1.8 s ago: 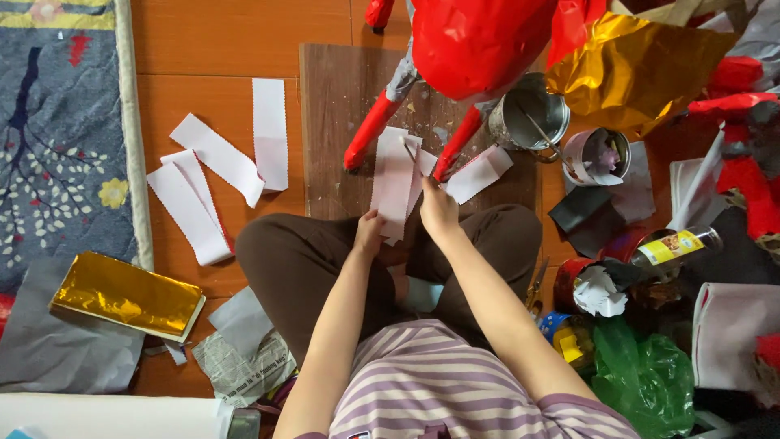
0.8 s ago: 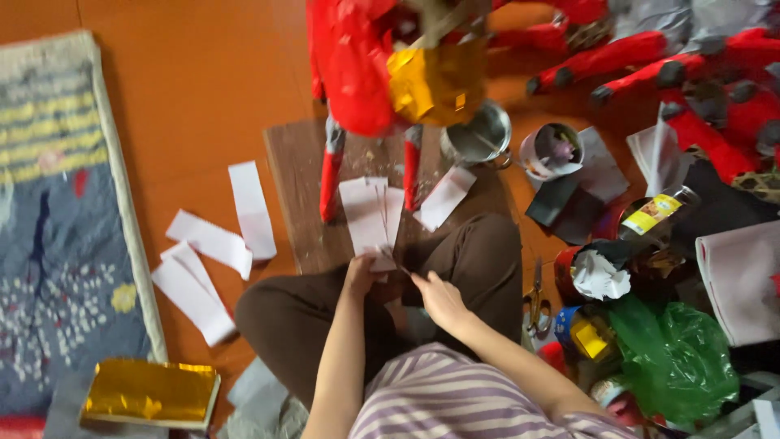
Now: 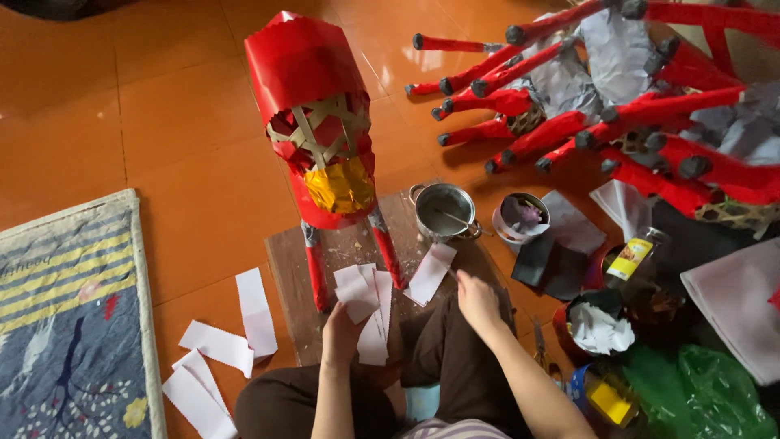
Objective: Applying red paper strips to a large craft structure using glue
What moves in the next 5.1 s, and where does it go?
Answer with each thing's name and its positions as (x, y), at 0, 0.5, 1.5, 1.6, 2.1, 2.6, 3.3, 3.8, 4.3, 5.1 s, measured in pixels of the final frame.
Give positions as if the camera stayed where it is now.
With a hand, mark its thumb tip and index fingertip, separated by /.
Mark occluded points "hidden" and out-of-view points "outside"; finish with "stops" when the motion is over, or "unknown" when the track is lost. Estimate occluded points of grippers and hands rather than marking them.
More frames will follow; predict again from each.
thin glue brush: (455, 273) (447, 224) stops
red paper strip with white back: (356, 293) (360, 290) (342, 208) (316, 142) (302, 116) (299, 122) (302, 121) (293, 135) (333, 124) (333, 124)
red paper strip with white back: (374, 329) (374, 329) (374, 329) (374, 329) (374, 329) (374, 329) (374, 329) (374, 329) (374, 329) (350, 302)
left hand: (344, 306)/(351, 299) (347, 304)/(351, 301) (222, 225)/(252, 231) (171, 170)/(215, 186) (196, 104)/(233, 126) (217, 99)/(253, 103) (225, 111)/(207, 79) (240, 153)/(223, 124) (255, 286)/(274, 260) (350, 339)/(355, 344)
right hand: (461, 286)/(458, 274) (391, 286)/(381, 284) (426, 127)/(424, 142) (417, 74)/(428, 106) (365, 69)/(350, 66) (358, 74)/(352, 99) (373, 93)/(358, 53) (368, 105)/(354, 70) (393, 269)/(384, 256) (365, 354)/(366, 351)

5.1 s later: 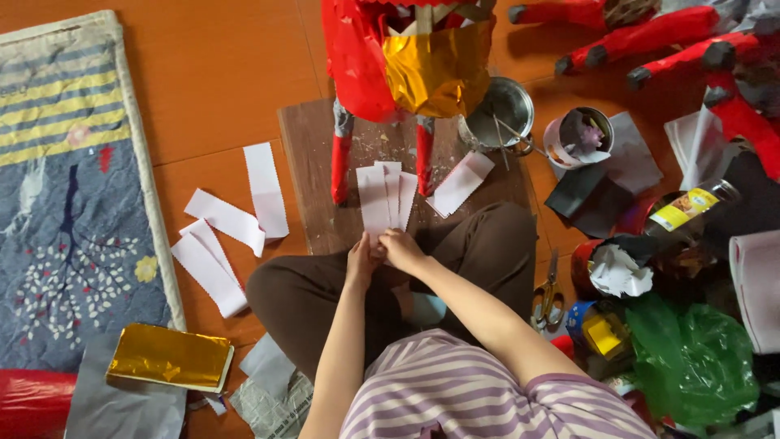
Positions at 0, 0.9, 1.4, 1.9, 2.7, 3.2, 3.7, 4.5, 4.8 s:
red paper horse on a bamboo frame: (402, 49) (384, 26) (398, 17) outside stops
thin glue brush: (501, 140) (501, 140) (501, 140) (514, 123) (488, 142) (411, 234) (365, 205) (394, 263) (409, 284)
red paper strip with white back: (373, 201) (378, 207) (377, 214) (373, 215) (373, 213) (381, 221) (380, 220) (372, 217) (378, 214)
left hand: (365, 233)/(369, 237) (376, 242)/(374, 234) (382, 243)/(374, 237) (374, 246)/(372, 236) (376, 244)/(365, 234) (386, 250)/(378, 243) (387, 254)/(379, 245) (379, 251)/(384, 245) (380, 249)/(384, 243)
right hand: (378, 249)/(379, 246) (417, 147)/(431, 114) (419, 147)/(438, 115) (515, 148)/(516, 132) (495, 172)/(484, 170) (444, 251)/(440, 258) (398, 222)/(385, 216) (431, 284)/(418, 275) (436, 298)/(423, 288)

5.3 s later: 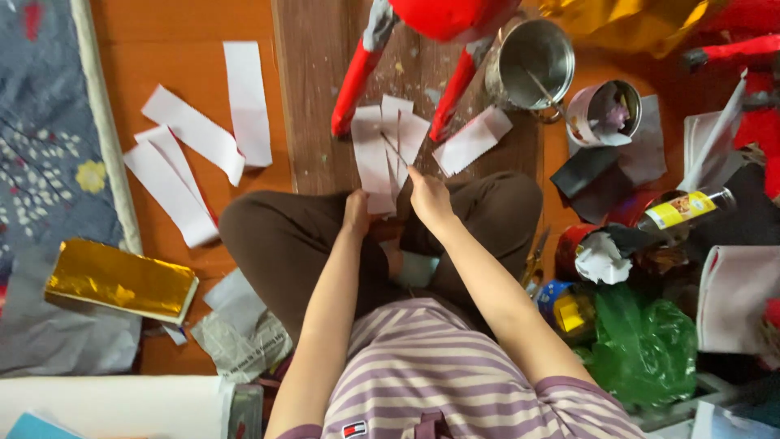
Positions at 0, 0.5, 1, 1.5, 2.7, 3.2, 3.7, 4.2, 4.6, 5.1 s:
thin glue brush: (395, 151) (391, 138) (446, 191) (557, 142) hidden hidden hidden hidden hidden hidden
red paper strip with white back: (372, 159) (372, 161) (385, 132) (408, 153) (438, 147) (493, 140) (492, 140) (493, 143) (491, 141) (486, 134)
left hand: (369, 191)/(374, 188) (371, 193)/(375, 186) (380, 162)/(387, 153) (387, 155)/(401, 146) (347, 148)/(339, 129) (373, 124)/(364, 101) (374, 130)/(362, 107) (381, 139)/(369, 113) (381, 136)/(371, 112) (373, 131)/(362, 109)
right hand: (418, 187)/(409, 169) (399, 170)/(397, 163) (459, 203)/(444, 186) (545, 166)/(550, 145) (549, 168)/(544, 168) (634, 173)/(626, 171) (627, 169)/(617, 172) (619, 159)/(608, 158) (617, 163)/(604, 168) (612, 160)/(598, 167)

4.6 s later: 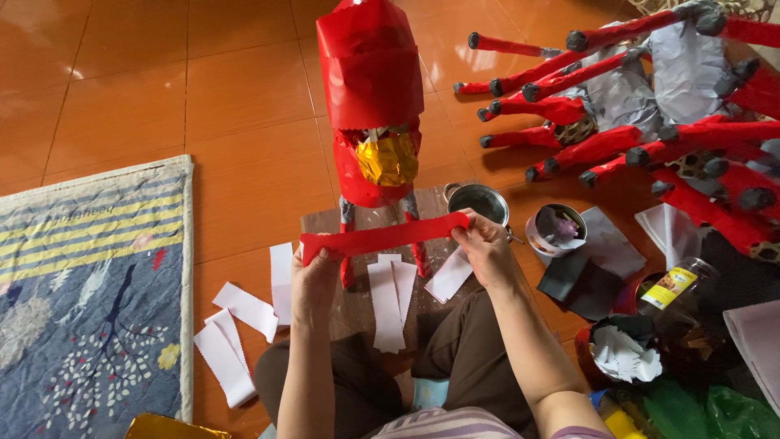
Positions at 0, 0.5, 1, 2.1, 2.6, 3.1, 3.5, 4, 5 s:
red paper strip with white back: (384, 237) (383, 235) (387, 228) (355, 114) (351, 103) (352, 107) (346, 110) (343, 118) (360, 108)
left hand: (326, 251)/(320, 241) (325, 253)/(318, 243) (325, 244)/(320, 236) (280, 117)/(290, 121) (266, 103)/(281, 109) (287, 100)/(303, 109) (294, 97)/(305, 103) (311, 99)/(312, 94) (302, 110)/(307, 87)
right hand: (451, 226)/(452, 233) (451, 227)/(452, 235) (459, 218)/(458, 224) (421, 107)/(412, 104) (424, 92)/(412, 88) (405, 94)/(393, 98) (396, 89)/(381, 96) (384, 97)/(372, 108) (385, 112)/(396, 77)

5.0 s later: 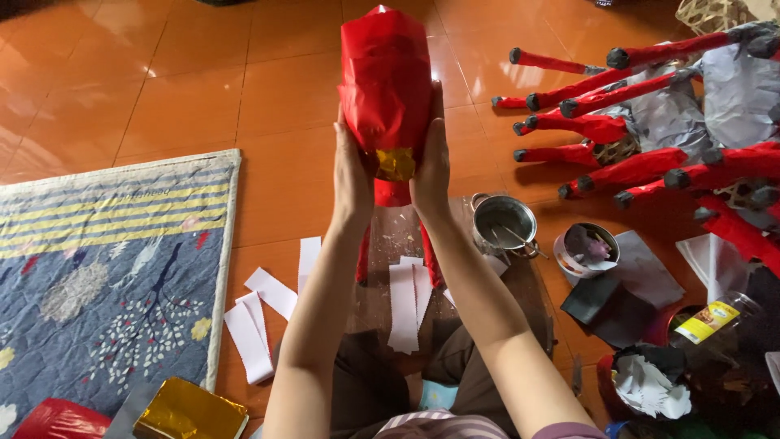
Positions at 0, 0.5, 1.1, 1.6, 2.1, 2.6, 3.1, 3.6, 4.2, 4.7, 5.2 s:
red paper horse on a bamboo frame: (389, 122) (389, 122) (389, 122) (387, 124) (384, 123) (386, 123) (400, 164) stops
red paper strip with white back: (389, 117) (392, 118) (388, 122) (382, 124) (378, 123) (375, 124) (400, 154) stops
left hand: (334, 116)/(342, 95) (345, 135)/(340, 116) (388, 137)/(340, 110) (402, 145)/(345, 111) (400, 145)/(346, 108) (403, 146)/(348, 110) (342, 139)/(347, 114) (333, 159)/(354, 137) (387, 352)/(392, 349) (388, 357)/(392, 354) (415, 367)/(392, 358)
right hand: (414, 122)/(427, 89) (439, 128)/(455, 91) (404, 141)/(439, 96) (384, 92)/(420, 20) (376, 85)/(423, 18) (360, 88)/(416, 20) (444, 117)/(449, 93) (456, 157)/(442, 131) (429, 348)/(433, 357) (471, 326)/(477, 316) (462, 305)/(465, 307)

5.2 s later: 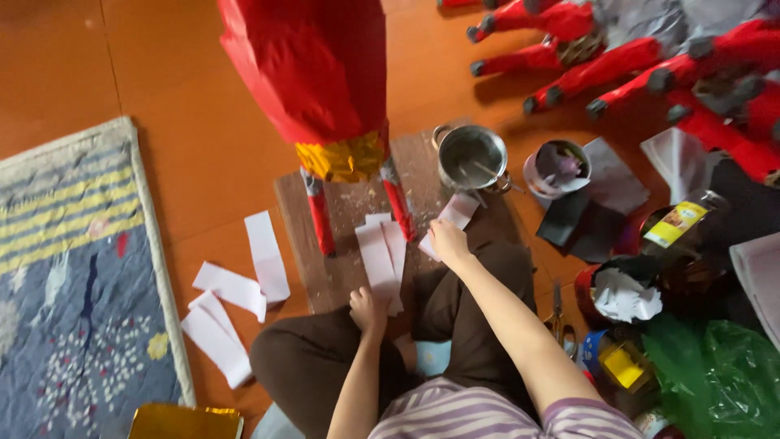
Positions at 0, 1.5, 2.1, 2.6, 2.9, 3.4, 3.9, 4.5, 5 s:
thin glue brush: (478, 183) (457, 203) (377, 276) (353, 273) (364, 275) (365, 276) (366, 271) (331, 256) (348, 290)
red paper strip with white back: (377, 265) (365, 270) (362, 265) (366, 267) (365, 267) (367, 269) (365, 268) stops
left hand: (393, 295)/(368, 291) (371, 286)/(368, 282) (377, 283)/(377, 281) (384, 293)/(381, 286) (385, 293)/(378, 284) (386, 291)/(377, 285) (388, 301)/(384, 289) (389, 302)/(385, 292) (385, 298)/(389, 294)
right hand: (431, 228)/(434, 229) (467, 218)/(454, 221) (439, 279)/(431, 279) (406, 287)/(403, 278) (416, 289)/(412, 281) (414, 289)/(412, 283) (419, 285)/(415, 276) (401, 261)/(390, 258) (423, 308)/(414, 300)

